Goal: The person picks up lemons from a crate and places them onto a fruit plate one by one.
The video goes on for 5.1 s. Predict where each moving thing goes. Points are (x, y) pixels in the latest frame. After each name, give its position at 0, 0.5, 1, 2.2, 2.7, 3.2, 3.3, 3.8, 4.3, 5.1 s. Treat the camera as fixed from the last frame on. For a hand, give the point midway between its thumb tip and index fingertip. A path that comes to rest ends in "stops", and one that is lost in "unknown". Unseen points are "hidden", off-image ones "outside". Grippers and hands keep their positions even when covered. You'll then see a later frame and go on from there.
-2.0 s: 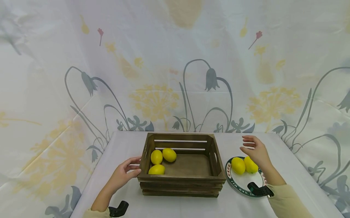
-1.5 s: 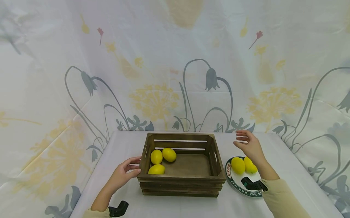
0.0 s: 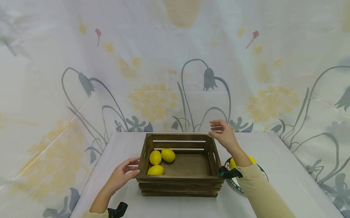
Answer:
yellow lemon: (168, 156) (168, 156) (168, 156) (168, 156) (168, 154) (173, 165) (174, 166) (176, 167) (168, 160) (168, 141)
right hand: (211, 127) (202, 127) (193, 132) (176, 149) (172, 154) (174, 163) (174, 165) (176, 168) (169, 159) (169, 140)

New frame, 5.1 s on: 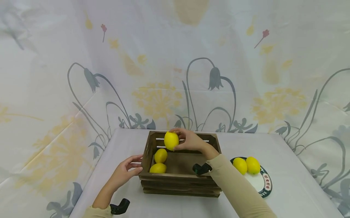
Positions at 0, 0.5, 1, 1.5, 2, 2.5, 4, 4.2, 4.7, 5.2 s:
yellow lemon: (172, 140) (179, 131) (189, 129) (199, 129) (211, 131) (222, 135) (248, 154) (250, 156) (255, 160) (260, 165)
right hand: (173, 140) (180, 131) (190, 129) (201, 131) (213, 132) (224, 136) (249, 154) (251, 156) (255, 159) (261, 163)

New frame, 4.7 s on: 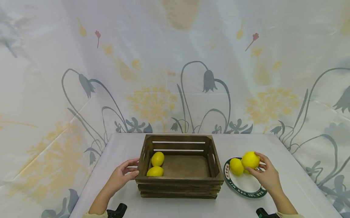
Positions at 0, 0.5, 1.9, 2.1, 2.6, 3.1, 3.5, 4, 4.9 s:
yellow lemon: (250, 160) (255, 165) (260, 177) stops
right hand: (251, 159) (256, 163) (261, 172) (264, 171) (264, 163) (260, 157) (256, 153) (249, 148) (235, 139)

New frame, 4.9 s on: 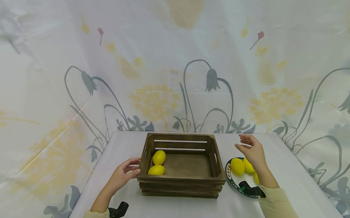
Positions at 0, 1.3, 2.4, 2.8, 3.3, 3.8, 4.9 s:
right hand: (238, 139) (220, 129) (199, 132) (192, 135) (185, 142) (179, 146) (164, 156)

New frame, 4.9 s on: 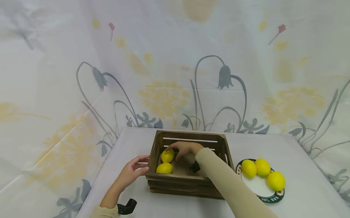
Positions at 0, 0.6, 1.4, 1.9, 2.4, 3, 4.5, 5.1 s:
yellow lemon: (167, 156) (172, 162) (188, 166) (182, 156) (181, 149) (187, 138) (224, 140) (239, 147)
right hand: (173, 154) (175, 161) (187, 165) (181, 155) (181, 146) (188, 137) (226, 139) (241, 147)

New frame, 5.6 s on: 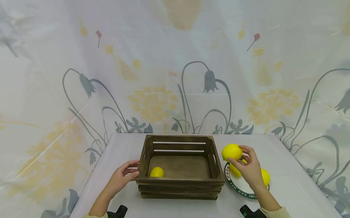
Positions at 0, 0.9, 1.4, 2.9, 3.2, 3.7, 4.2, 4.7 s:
yellow lemon: (232, 153) (236, 167) (236, 174) (243, 179) stops
right hand: (235, 152) (239, 164) (239, 171) (248, 169) (246, 165) (245, 156) (242, 148) (237, 142)

